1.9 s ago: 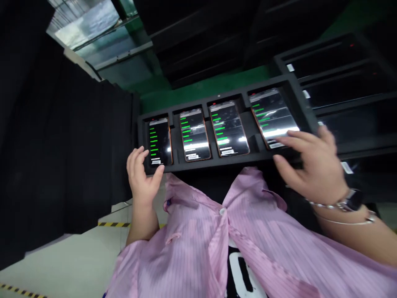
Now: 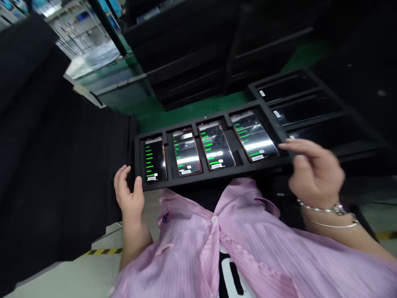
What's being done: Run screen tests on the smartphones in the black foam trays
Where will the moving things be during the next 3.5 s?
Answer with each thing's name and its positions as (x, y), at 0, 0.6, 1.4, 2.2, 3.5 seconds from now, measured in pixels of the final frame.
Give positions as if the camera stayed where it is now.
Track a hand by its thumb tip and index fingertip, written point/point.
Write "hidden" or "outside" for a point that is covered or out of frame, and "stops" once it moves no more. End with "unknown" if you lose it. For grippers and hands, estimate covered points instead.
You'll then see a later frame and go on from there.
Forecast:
black foam tray with four phones: (208, 146) (208, 146) (208, 146) (208, 146) (209, 134)
orange-edged smartphone: (216, 146) (216, 146) (216, 146) (216, 146) (216, 133)
left hand: (136, 176)/(129, 165) (191, 173)/(182, 158) (191, 168)/(182, 154) (157, 172)/(151, 162) (129, 179)/(120, 170)
right hand: (296, 154)/(288, 141) (228, 162)/(230, 149) (217, 168)/(216, 156) (283, 149)/(280, 138) (327, 124)/(333, 98)

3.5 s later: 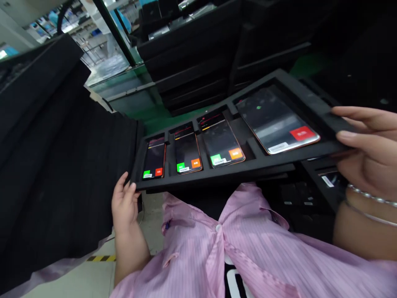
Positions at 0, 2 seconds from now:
black foam tray with four phones: (214, 139) (215, 149)
orange-edged smartphone: (221, 138) (222, 149)
left hand: (136, 180)/(128, 171) (166, 188)/(160, 177)
right hand: (328, 131)/(332, 108) (288, 153)/(293, 138)

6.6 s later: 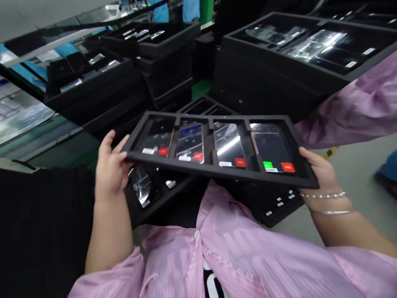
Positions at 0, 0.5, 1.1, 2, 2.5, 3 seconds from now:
black foam tray with four phones: (214, 147) (223, 136) (231, 124) stops
orange-edged smartphone: (229, 145) (235, 134) (241, 123) (238, 127) (240, 124) (236, 130)
left hand: (127, 151)/(116, 130) (195, 168)/(184, 139) (157, 186)/(149, 167) (132, 199)/(118, 187) (130, 200)/(115, 190) (131, 202)/(118, 192)

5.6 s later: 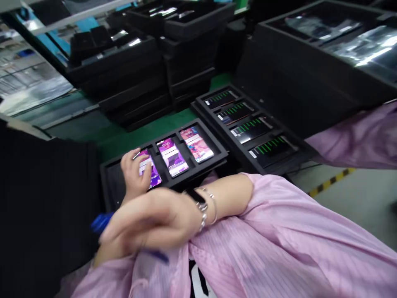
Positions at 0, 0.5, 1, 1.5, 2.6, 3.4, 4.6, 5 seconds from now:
blue pen: (127, 236) (211, 192) (254, 154) (229, 149) (204, 165) (172, 182) (219, 189) (209, 202)
blue pen cap: (100, 223) (188, 200) (132, 194) (127, 191) (134, 194) (136, 198) (175, 210) (171, 204)
left hand: (150, 164)/(149, 159) (198, 202)/(191, 197) (135, 192)/(141, 198) (131, 190)/(133, 188) (134, 194)/(136, 190) (138, 199)/(139, 197) (181, 212)/(178, 220) (174, 206)/(175, 206)
right hand: (107, 272)/(101, 263) (204, 186)/(190, 195) (229, 153)/(239, 155) (212, 152)/(222, 153) (191, 168)/(196, 169) (163, 183)/(167, 184) (206, 190)/(205, 192) (200, 213)/(199, 202)

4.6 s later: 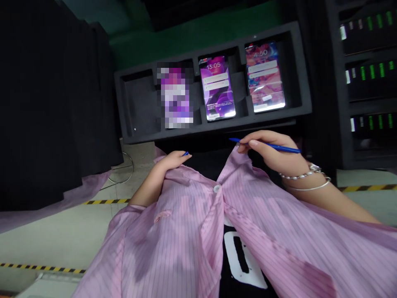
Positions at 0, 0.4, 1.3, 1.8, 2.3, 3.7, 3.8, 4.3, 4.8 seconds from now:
blue pen: (267, 146) (230, 155) (219, 143) (250, 157) (323, 109) (181, 1) (163, 12) (154, 30) (154, 30)
blue pen cap: (185, 153) (183, 145) (173, 152) (167, 155) (138, 150) (159, 27) (145, 20) (141, 34) (141, 34)
left hand: (193, 156)/(186, 162) (185, 150)/(186, 149) (177, 135)/(180, 130) (168, 153)/(169, 151) (146, 139)/(144, 148) (166, 14)/(165, 15) (153, 17)/outside (166, 107)/(157, 88) (172, 120)/(156, 92)
right hand: (247, 142)/(241, 144) (216, 163)/(217, 153) (210, 144)/(207, 140) (235, 159)/(231, 154) (343, 95)/(303, 93) (215, 106)/(215, 86) (215, 114)/(218, 95) (223, 82)/(235, 47) (218, 113)/(219, 93)

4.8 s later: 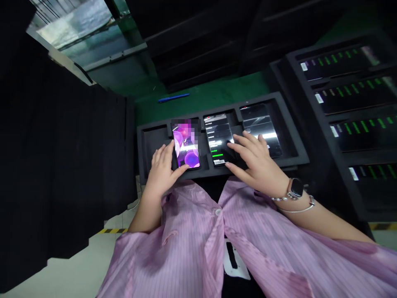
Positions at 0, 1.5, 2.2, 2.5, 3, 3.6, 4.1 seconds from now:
right hand: (228, 163)/(227, 146) (264, 136)/(267, 122) (252, 139)/(265, 118) (255, 140)/(268, 116) (253, 133)/(260, 112) (218, 163)/(217, 144) (211, 163)/(214, 139)

